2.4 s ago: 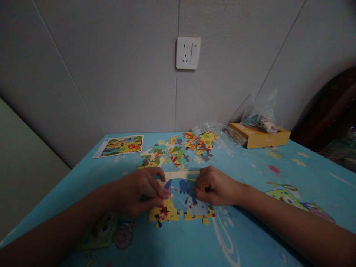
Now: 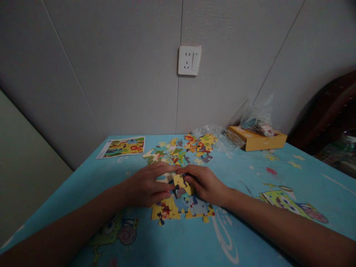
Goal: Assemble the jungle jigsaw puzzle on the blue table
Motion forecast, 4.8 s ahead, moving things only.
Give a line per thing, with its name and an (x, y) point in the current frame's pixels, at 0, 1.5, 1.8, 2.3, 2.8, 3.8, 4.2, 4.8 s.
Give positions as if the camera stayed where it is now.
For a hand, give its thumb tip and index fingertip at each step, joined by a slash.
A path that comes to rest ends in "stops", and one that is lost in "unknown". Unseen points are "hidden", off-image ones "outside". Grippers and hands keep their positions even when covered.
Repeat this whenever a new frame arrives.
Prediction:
explorer body puzzle section: (179, 185) (180, 183) (177, 193) (164, 242) stops
left hand: (168, 193)/(174, 191) (169, 193)/(172, 184) (164, 192)/(174, 190) (161, 213)/(178, 190) (162, 227)/(179, 190) (161, 198)/(170, 195) (161, 189)/(156, 197) (161, 181)/(152, 191)
right hand: (185, 178)/(176, 176) (188, 178)/(181, 170) (187, 192)/(179, 183) (172, 240)/(165, 226) (171, 242)/(165, 230) (186, 222)/(176, 231) (189, 210)/(184, 224) (190, 210)/(185, 224)

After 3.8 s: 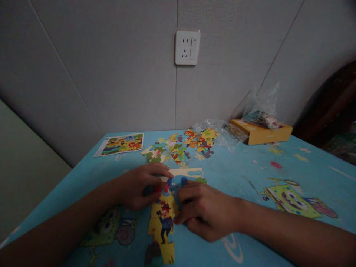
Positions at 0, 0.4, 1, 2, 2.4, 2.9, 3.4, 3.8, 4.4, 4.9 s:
explorer body puzzle section: (161, 243) (161, 243) (161, 243) (164, 230) (159, 231) stops
left hand: (160, 196)/(169, 193) (160, 187)/(155, 195) (160, 179)/(151, 189) (160, 176)/(160, 177) (159, 170)/(161, 171) (161, 172)/(164, 165) stops
right hand: (187, 221)/(176, 230) (190, 208)/(185, 222) (191, 208)/(186, 222) (189, 175)/(185, 167) (189, 176)/(185, 169) (197, 175)/(183, 170) (196, 169)/(187, 166) (211, 141)/(213, 133) (189, 139)/(189, 133) (187, 135)/(186, 130)

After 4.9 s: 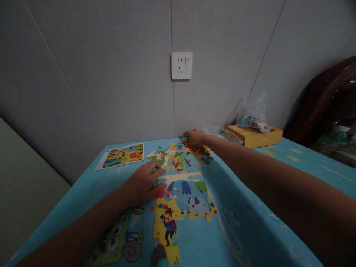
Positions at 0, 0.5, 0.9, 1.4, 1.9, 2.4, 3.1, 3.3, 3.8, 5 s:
red lion head puzzle piece: (187, 140) (183, 146) (184, 166) (182, 174) (179, 175) (181, 183) (183, 192) (183, 192) (182, 192) (177, 190)
lion cub puzzle section: hidden hidden hidden hidden hidden (203, 150) (203, 150) (203, 150) (204, 151) (194, 165)
left hand: (164, 183)/(167, 174) (164, 182)/(167, 173) (165, 182)/(167, 173) (173, 187)/(175, 171) (172, 196)/(171, 188) (170, 193)/(170, 188) (172, 196)/(176, 181) (171, 197)/(179, 185) (174, 206)/(182, 194) (173, 197)/(178, 184)
right hand: (186, 143)/(185, 137) (185, 148)/(180, 142) (187, 161)/(186, 159) (181, 173)/(176, 162) (180, 183)/(173, 166) (185, 177)/(173, 172) (183, 177)/(180, 170) (203, 147)/(203, 143) (201, 153)/(201, 145) (188, 174)/(188, 161)

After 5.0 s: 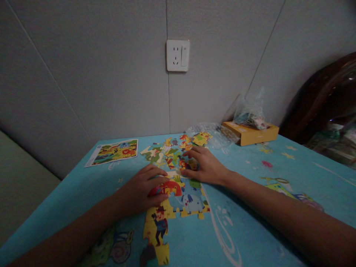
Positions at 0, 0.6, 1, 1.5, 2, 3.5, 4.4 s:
lion cub puzzle section: (187, 163) (187, 170) (179, 194) (176, 202) (175, 209) (190, 194) (191, 191)
left hand: (166, 195)/(171, 182) (165, 193)/(170, 181) (166, 192)/(170, 181) (162, 192)/(172, 180) stops
right hand: (181, 172)/(183, 158) (187, 175)/(179, 156) (177, 189)/(171, 169) (184, 219)/(174, 189) (181, 228)/(173, 198) (188, 182)/(188, 175) (195, 150)/(194, 145)

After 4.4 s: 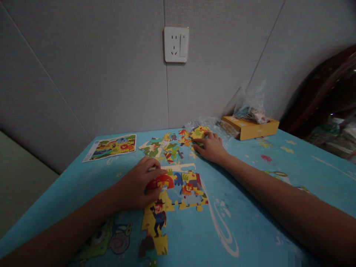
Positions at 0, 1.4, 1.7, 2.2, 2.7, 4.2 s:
orange lion body puzzle section: (199, 133) (198, 133) (184, 137) (178, 165) (175, 184) (168, 205)
left hand: (159, 187)/(168, 175) (157, 159)/(153, 169) (164, 179)/(171, 168) (163, 187)/(170, 171) (160, 185)/(171, 173) (158, 184)/(171, 172)
right hand: (194, 145)/(193, 140) (198, 135)/(199, 132) (192, 136)/(188, 129) (185, 163)/(177, 164) (177, 181)/(175, 179) (176, 128)/(178, 126)

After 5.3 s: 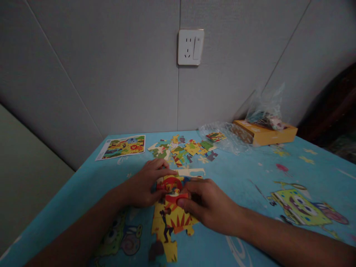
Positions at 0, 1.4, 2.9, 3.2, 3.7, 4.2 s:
red lion head puzzle piece: (172, 182) (172, 175) stops
red lion mane puzzle piece: (175, 199) (175, 186) stops
left hand: (168, 192)/(179, 175) (166, 181)/(175, 173) (169, 182)/(177, 175) (167, 183)/(177, 175) (167, 182)/(177, 174) (169, 176)/(177, 168)
right hand: (179, 201)/(187, 209) (175, 211)/(173, 188) (176, 210)/(175, 191) (179, 210)/(176, 191) (179, 212)/(177, 190) (179, 210)/(179, 164)

